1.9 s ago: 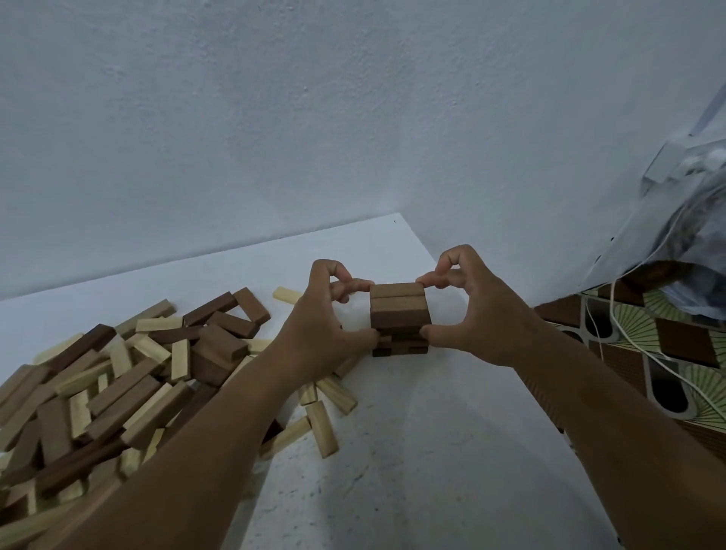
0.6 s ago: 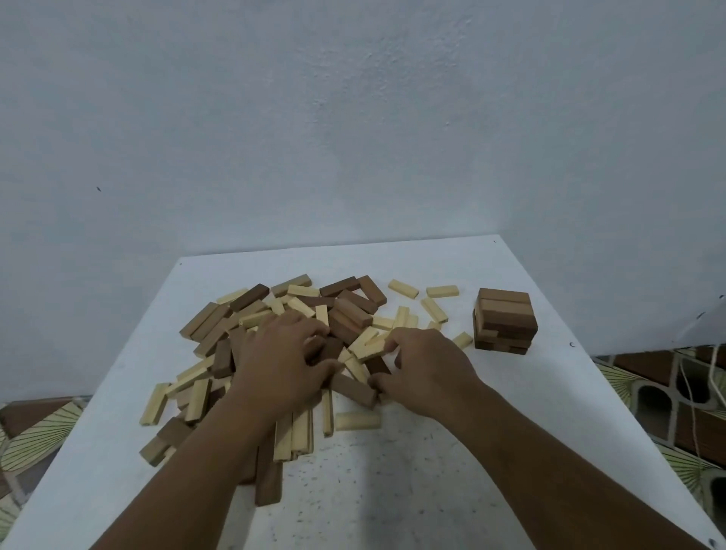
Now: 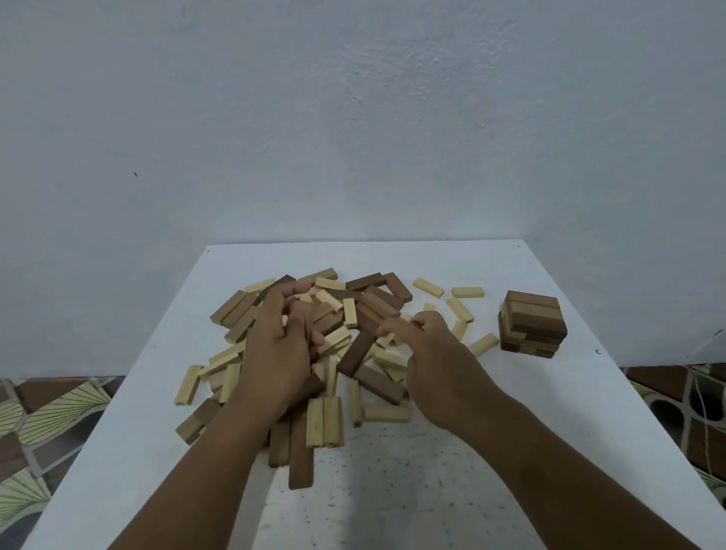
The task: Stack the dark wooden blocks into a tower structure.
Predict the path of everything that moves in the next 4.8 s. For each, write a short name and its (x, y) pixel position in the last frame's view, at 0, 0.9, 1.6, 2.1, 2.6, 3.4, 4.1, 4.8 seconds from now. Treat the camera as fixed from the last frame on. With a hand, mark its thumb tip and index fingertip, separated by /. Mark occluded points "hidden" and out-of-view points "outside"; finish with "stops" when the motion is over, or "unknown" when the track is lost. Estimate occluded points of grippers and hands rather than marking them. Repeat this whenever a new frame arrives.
medium brown wooden block: (304, 321) (463, 440) (509, 449) (509, 444) (539, 352) (525, 302) stops
light brown wooden block: (380, 384) (520, 430) (527, 446) (529, 447) (560, 357) (542, 304) stops
dark brown wooden block: hidden hidden (550, 448) (553, 446) (584, 358) (560, 306) stops
left hand: (294, 303)/(312, 289) (468, 407)/(462, 393) (529, 482)/(513, 422) (532, 491)/(531, 392) (556, 394)/(556, 315) (538, 326)/(541, 253) (516, 320)/(513, 242) (518, 320)/(515, 242)
right hand: (412, 363)/(380, 337) (507, 434)/(530, 440) (557, 437)/(547, 417) (536, 486)/(527, 413) (565, 397)/(574, 329) (546, 329)/(546, 272) (554, 325)/(557, 275) (551, 325)/(554, 274)

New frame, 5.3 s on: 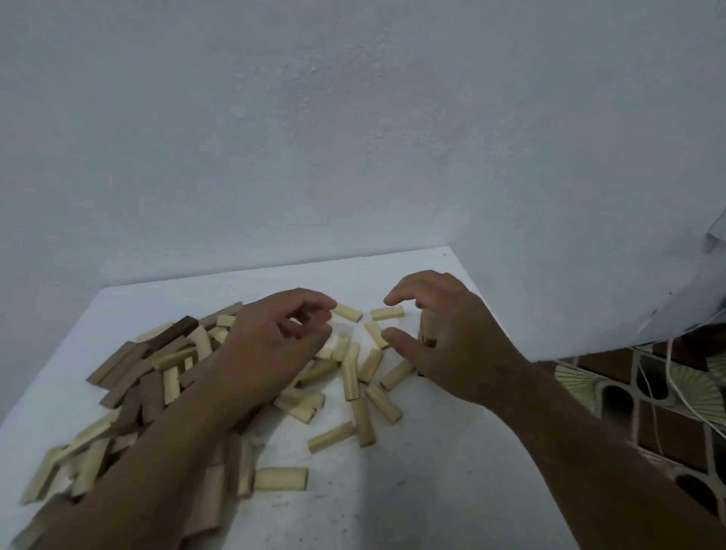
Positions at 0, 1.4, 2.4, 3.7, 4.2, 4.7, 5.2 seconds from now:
dark reddish-brown wooden block: hidden (119, 390) (400, 487) (418, 492) (417, 494) (431, 521) (432, 522)
medium brown wooden block: hidden hidden (460, 467) (441, 481) (438, 481) (432, 492) (433, 491)
brown wooden block: hidden hidden hidden (459, 468) (456, 469) (430, 464) (430, 463)
left hand: (326, 323)/(338, 307) (109, 384)/(140, 394) (398, 452)/(401, 435) (411, 494)/(432, 445) (415, 502)/(425, 462) (407, 531)/(401, 500) (407, 533)/(405, 506)
right hand: (386, 332)/(388, 302) (265, 379)/(273, 350) (426, 474)/(453, 453) (443, 518)/(434, 477) (410, 543)/(425, 481) outside/(427, 477) (452, 546)/(434, 473)

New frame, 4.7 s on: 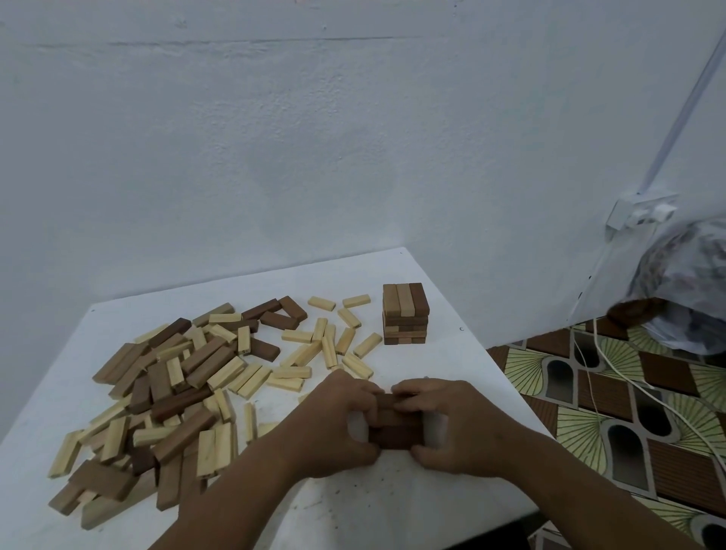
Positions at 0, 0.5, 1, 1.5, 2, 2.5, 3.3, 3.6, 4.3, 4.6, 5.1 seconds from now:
dark reddish-brown wooden block: (396, 437) (397, 437) (405, 331) (408, 292) (405, 299) stops
medium brown wooden block: (396, 418) (396, 418) (403, 317) (407, 283) (404, 289) stops
brown wooden block: (394, 401) (394, 401) (401, 304) (405, 275) (402, 281) stops
dark brown wooden block: (279, 321) (279, 321) (279, 321) (279, 321) (279, 321) (279, 321) (279, 321) (282, 316) (290, 306) (221, 281) (177, 298)
left hand: (379, 447)/(373, 427) (379, 448)/(376, 428) (385, 345)/(358, 306) (393, 301)/(373, 269) (394, 314)/(371, 271) (374, 277)/(374, 272) (375, 272)/(371, 268) (334, 277)/(341, 271) (277, 317)/(291, 310) (217, 289)/(221, 285) (161, 298)/(187, 302)
right hand: (413, 452)/(391, 407) (412, 449)/(397, 404) (420, 345)/(428, 301) (424, 302)/(431, 272) (419, 311)/(428, 273) (445, 271)/(420, 271) (439, 267)/(434, 268) (386, 261)/(384, 245) (305, 293)/(297, 279) (280, 312)/(284, 290) (264, 320)/(250, 313)

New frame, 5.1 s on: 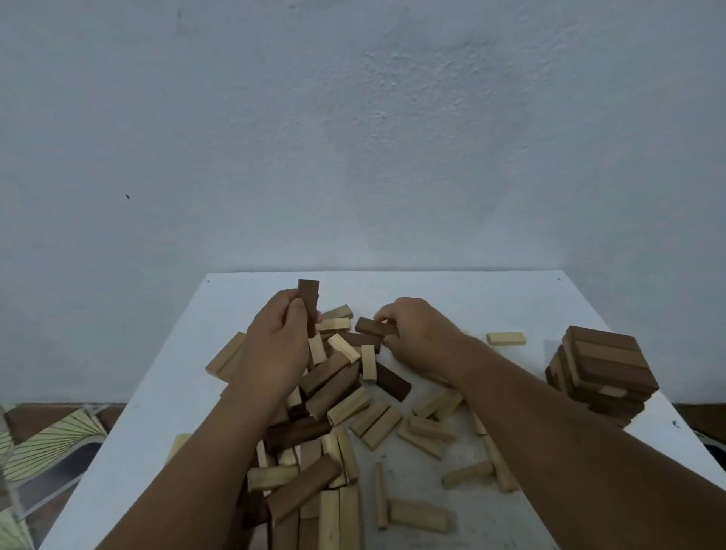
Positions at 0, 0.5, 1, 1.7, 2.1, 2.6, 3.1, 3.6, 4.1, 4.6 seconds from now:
dark brown wooden block: (307, 302) (475, 441) outside (555, 546) (595, 519) (622, 358) (595, 345) stops
dark brown wooden block: (374, 329) (535, 455) (592, 546) outside (629, 531) (652, 365) (619, 350) stops
brown wooden block: hidden hidden hidden outside (658, 533) (680, 368) (643, 354) stops
left hand: (293, 300)/(319, 310) (456, 422)/(470, 400) (547, 531)/(538, 477) outside/(585, 489) outside/(621, 436) (639, 401)/(642, 282) (616, 382)/(605, 280) (593, 374)/(576, 285) (596, 368)/(575, 285) (594, 352)/(577, 293)
right hand: (390, 339)/(373, 326) (534, 481)/(546, 469) (641, 535)/(627, 492) outside/(581, 488) outside/(645, 467) (662, 411)/(678, 307) (635, 384)/(640, 299) (651, 386)/(659, 313) (651, 384)/(662, 314) (653, 353)/(665, 311)

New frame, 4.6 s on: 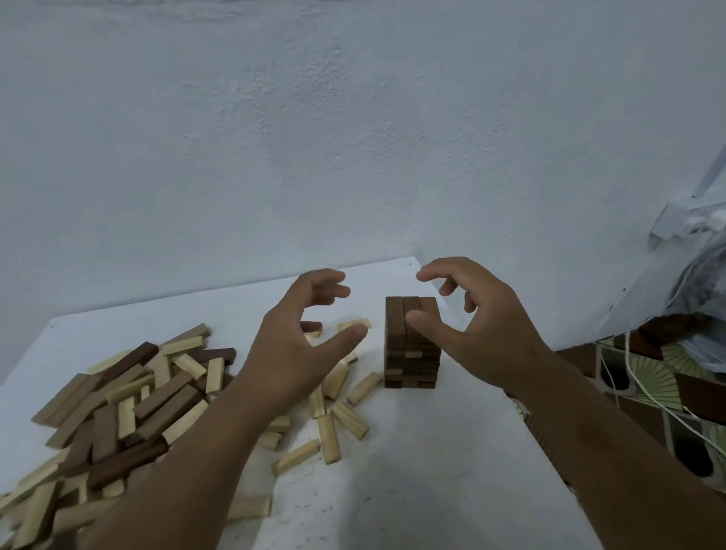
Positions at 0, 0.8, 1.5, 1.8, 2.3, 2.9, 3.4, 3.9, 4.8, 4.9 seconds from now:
brown wooden block: hidden hidden outside outside outside outside (368, 514) (377, 509) (382, 508) (382, 511)
medium brown wooden block: outside outside outside outside outside (199, 482) (402, 504) stops
brown wooden block: outside outside outside hidden hidden hidden hidden (432, 474) (421, 486) (422, 489)
left hand: (363, 325)/(346, 277) (133, 481)/(156, 469) outside outside outside outside (368, 482)/(363, 473) (367, 480)/(370, 455) (377, 539)/(391, 472) (378, 544)/(392, 476)
right hand: (412, 316)/(419, 280) (186, 463)/(176, 439) outside (76, 523)/outside outside (185, 506)/(189, 494) (391, 508)/(420, 474) (419, 477)/(430, 415) (413, 538)/(409, 496) outside/(408, 494)

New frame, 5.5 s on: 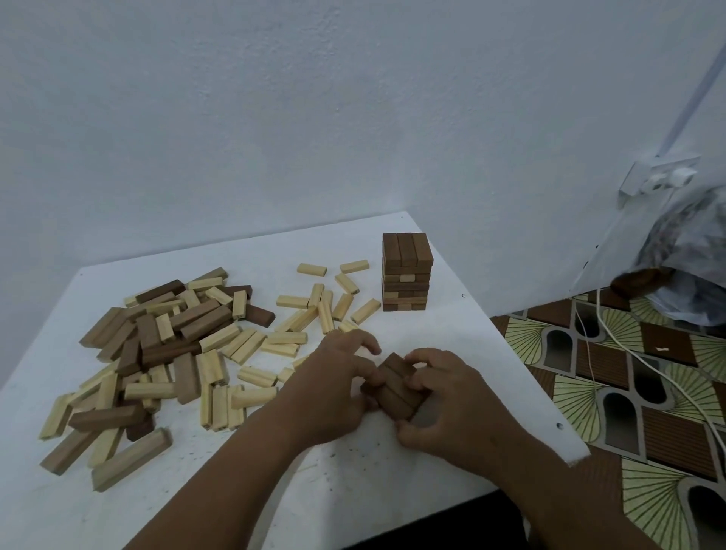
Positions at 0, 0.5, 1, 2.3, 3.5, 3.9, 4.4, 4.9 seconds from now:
brown wooden block: (391, 404) (399, 413) (399, 411) (410, 246) (400, 251) stops
medium brown wooden block: (399, 387) (399, 394) (400, 392) (409, 232) (397, 239) stops
brown wooden block: (405, 370) (399, 376) (399, 375) (407, 222) (394, 230) stops
dark reddish-brown wooden block: (260, 316) (260, 316) (260, 316) (260, 316) (260, 316) (260, 316) (256, 314) (264, 283)
left hand: (378, 398)/(384, 392) (385, 432)/(372, 411) (380, 432)/(373, 406) (388, 255)/(361, 221) (326, 282)/(320, 240) (200, 359)/(199, 330) (159, 346)/(174, 338) (51, 361)/(35, 338)
right hand: (396, 428)/(403, 396) (420, 430)/(405, 385) (420, 425)/(405, 377) (429, 254)/(449, 214) (362, 251)/(368, 211) (240, 343)/(232, 311) (249, 322)/(237, 308) (266, 292)/(251, 278)

